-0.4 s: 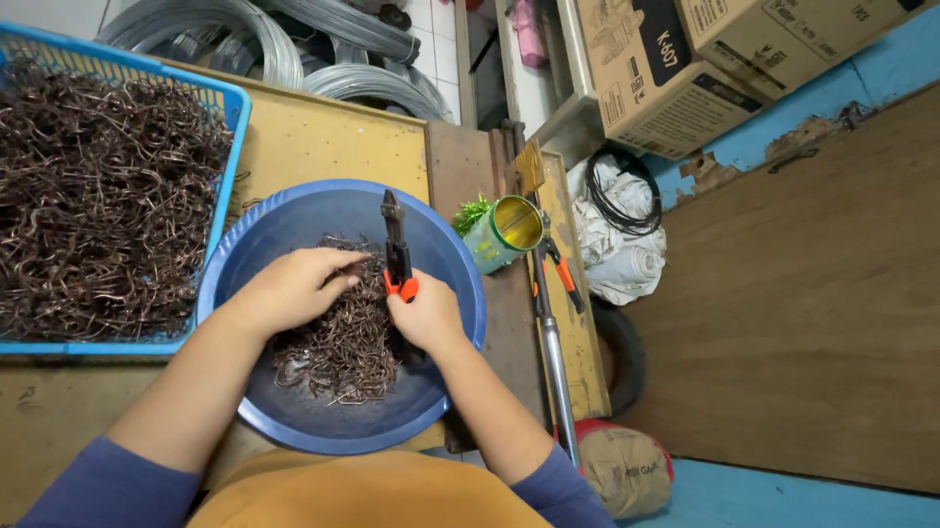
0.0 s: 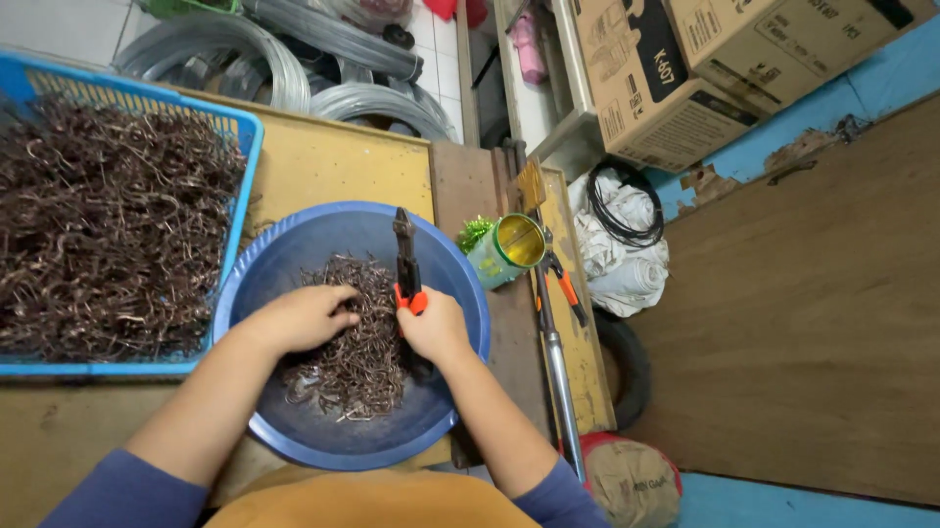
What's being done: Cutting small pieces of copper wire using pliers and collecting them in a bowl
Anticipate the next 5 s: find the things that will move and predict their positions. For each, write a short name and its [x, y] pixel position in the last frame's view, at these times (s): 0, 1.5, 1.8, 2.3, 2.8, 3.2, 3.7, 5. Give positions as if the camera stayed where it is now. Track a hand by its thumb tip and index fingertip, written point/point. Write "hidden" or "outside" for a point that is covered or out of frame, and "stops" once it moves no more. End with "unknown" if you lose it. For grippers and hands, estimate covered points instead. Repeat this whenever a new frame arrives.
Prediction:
small bunch of copper wire pieces: hidden hidden hidden hidden hidden [107, 191] [85, 208] [322, 283]
left hand: [357, 317]/[357, 299] [358, 318]/[353, 298] [360, 317]/[354, 302] [215, 178]/[198, 164] [151, 195]/[122, 183] [123, 204]/[109, 186] [117, 218]/[94, 203] [343, 290]/[344, 276]
right hand: [405, 310]/[410, 315] [408, 311]/[408, 266] [407, 314]/[404, 268] [402, 316]/[400, 267] [403, 316]/[402, 268] [403, 318]/[402, 269] [403, 317]/[401, 267] [403, 314]/[408, 273]

